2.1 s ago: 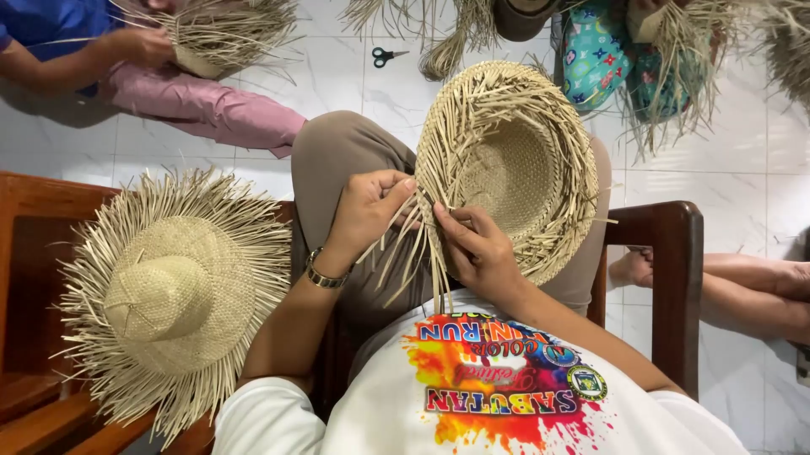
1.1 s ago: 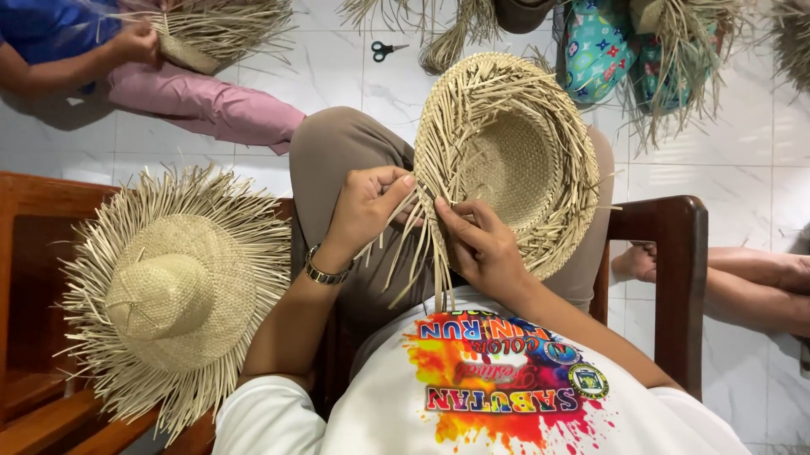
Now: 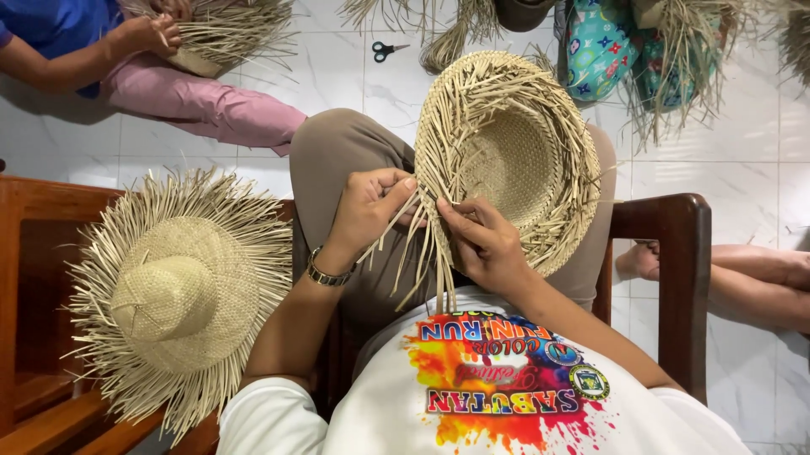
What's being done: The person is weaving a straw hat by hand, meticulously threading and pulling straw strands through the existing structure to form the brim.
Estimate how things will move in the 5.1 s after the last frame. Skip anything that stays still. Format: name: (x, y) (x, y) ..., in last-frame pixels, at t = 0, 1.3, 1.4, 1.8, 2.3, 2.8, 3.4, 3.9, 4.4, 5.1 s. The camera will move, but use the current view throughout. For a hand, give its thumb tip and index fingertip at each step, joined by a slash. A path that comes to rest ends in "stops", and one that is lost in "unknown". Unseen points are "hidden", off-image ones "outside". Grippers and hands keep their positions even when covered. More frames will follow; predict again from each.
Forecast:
woven straw hat with tucked brim: (508, 166) (517, 163) (516, 164) (517, 162) (517, 163) (515, 163) (516, 164) (517, 166) (524, 165) (525, 164)
left hand: (413, 181)/(424, 186) (409, 193)/(410, 201) (411, 186)/(412, 191) (417, 180)/(419, 186) (416, 182)/(420, 187) (423, 179)/(417, 176) (419, 197)/(422, 196) (422, 194)/(427, 193) (423, 196)/(430, 200) (429, 201)/(430, 199)
right hand: (462, 225)/(440, 203) (458, 217)/(441, 199) (458, 219)/(441, 199) (458, 219)/(443, 199) (458, 220)/(444, 201) (452, 223)/(437, 205) (451, 227)/(438, 210) (464, 233)/(452, 217) (478, 236)/(463, 220) (479, 252)/(467, 229)

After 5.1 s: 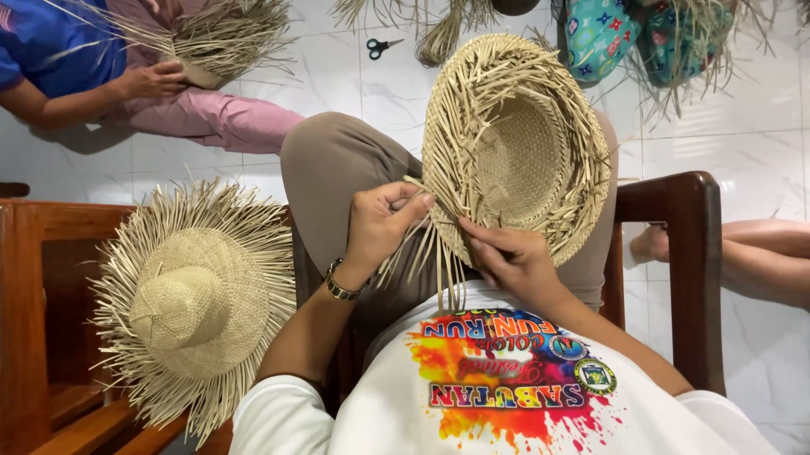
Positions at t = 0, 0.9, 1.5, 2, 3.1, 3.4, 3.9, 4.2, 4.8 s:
thin metal weaving needle: (452, 215) (483, 239) (485, 232) hidden hidden hidden hidden (464, 226) (460, 223)
left hand: (423, 198)/(424, 195) (410, 187)/(416, 185) (410, 190)/(416, 187) (414, 194)/(422, 194) (414, 192)/(424, 194) (415, 194)/(422, 196) (416, 188)/(419, 192) (426, 208)/(424, 196) (424, 212)/(426, 188)
right hand: (476, 245)/(462, 223) (498, 270)/(485, 249) (496, 264)/(491, 241) (489, 242)/(467, 222) (472, 232)/(450, 213) (462, 232)/(447, 211) (481, 231)/(470, 210) (463, 232)/(474, 231) (494, 244)/(474, 228)

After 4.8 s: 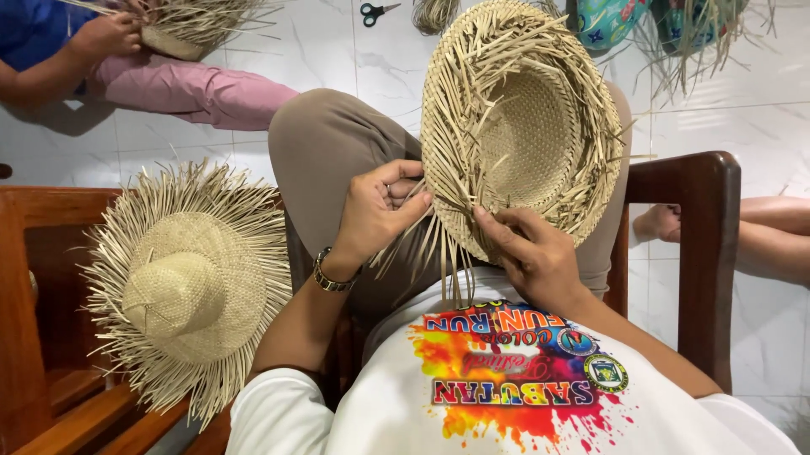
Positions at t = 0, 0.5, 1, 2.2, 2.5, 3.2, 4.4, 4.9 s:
thin metal weaving needle: (463, 209) (460, 206) (456, 204) (452, 202) (452, 200) (447, 197) (440, 194) (437, 196)
left hand: (424, 196)/(427, 171) (423, 195)/(427, 171) (422, 194)/(425, 171) (422, 191)/(422, 173) (419, 188)/(423, 172) (420, 191)/(428, 186) (408, 200)/(423, 208) (407, 192)/(407, 192)
right hand: (499, 231)/(478, 215) (497, 232)/(474, 215) (485, 226)/(472, 211) (487, 231)/(461, 209) (477, 221)/(456, 203) (464, 214)/(455, 198) (457, 214)/(449, 194) (453, 215)/(446, 197)

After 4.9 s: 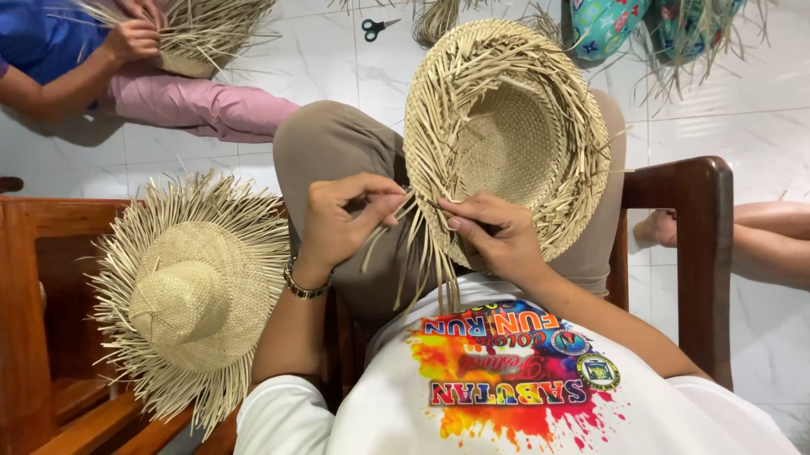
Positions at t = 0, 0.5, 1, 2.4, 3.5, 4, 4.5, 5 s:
thin metal weaving needle: (434, 202) (436, 197) (435, 198) (441, 204) (492, 235) (492, 221) (476, 217) (458, 213)
left hand: (404, 198)/(404, 198) (405, 187)/(402, 184) (400, 185)/(400, 182) (417, 193)/(420, 192) (408, 186)/(411, 176) (414, 196)/(413, 194) stops
right hand: (450, 220)/(442, 203) (454, 218)/(447, 197) (454, 218)/(447, 197) (464, 228)/(452, 210) (514, 256)/(504, 237) (509, 251)/(502, 225) (518, 214)/(522, 174) (491, 235)/(471, 221)

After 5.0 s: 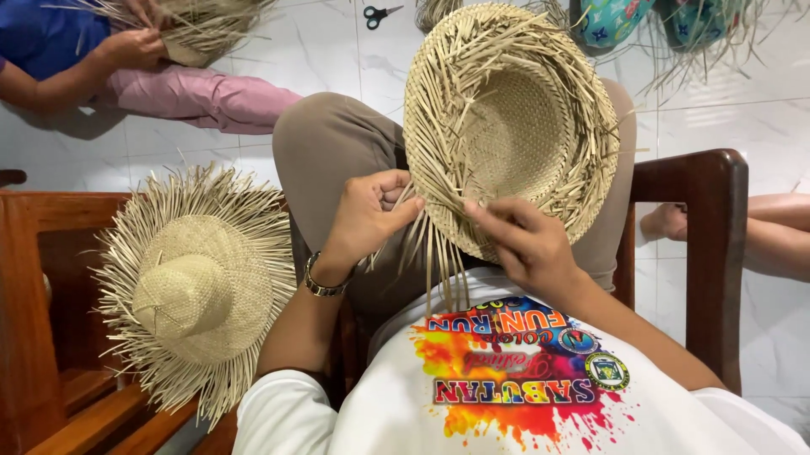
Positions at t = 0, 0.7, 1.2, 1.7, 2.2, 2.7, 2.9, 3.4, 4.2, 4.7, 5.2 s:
thin metal weaving needle: (458, 206) (448, 206) (448, 207) (447, 206) (441, 206) (437, 199) (436, 197) (440, 200) (429, 195) stops
left hand: (415, 202)/(418, 189) (415, 200)/(419, 191) (414, 200)/(419, 190) (414, 201)/(418, 193) (414, 201)/(418, 193) (411, 197)/(418, 187) (414, 190)/(425, 186) (411, 199)/(417, 207) (397, 193)/(413, 211) (400, 189)/(402, 192) (404, 183)/(405, 186)
right hand: (492, 228)/(471, 214) (488, 231)/(459, 219) (491, 228)/(460, 218) (484, 223)/(460, 216) (465, 227)/(456, 210) (471, 222)/(443, 209) (467, 213)/(444, 204) (479, 209)/(450, 206) (455, 212)/(440, 198) stops

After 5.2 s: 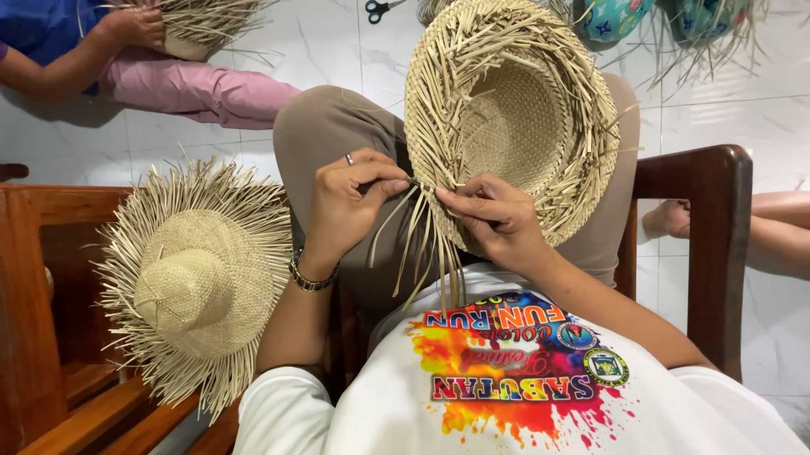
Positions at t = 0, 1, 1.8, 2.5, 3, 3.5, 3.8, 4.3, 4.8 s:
woven straw hat with tucked brim: (511, 126) (514, 125) (515, 126) (518, 130) (517, 132) (513, 135) (518, 134) (520, 132) (517, 151)
thin metal weaving needle: (429, 188) (436, 193) (443, 198) (463, 215) (482, 225) (490, 235) (502, 195) (546, 168) hidden
left hand: (406, 177)/(408, 180) (413, 190)/(415, 186) (427, 194)/(424, 194) (421, 180)/(424, 184) (419, 179)/(413, 165) (412, 180)/(411, 169) (412, 183)/(415, 173) (411, 182)/(415, 176) (408, 177)/(411, 169)
right hand: (454, 208)/(441, 193) (448, 208)/(441, 200) (460, 218)/(448, 208) (476, 237)/(469, 223) (495, 247)/(486, 230) (506, 256)/(496, 242) (518, 226)/(506, 182) (535, 200)/(527, 161) (530, 208)/(526, 172)

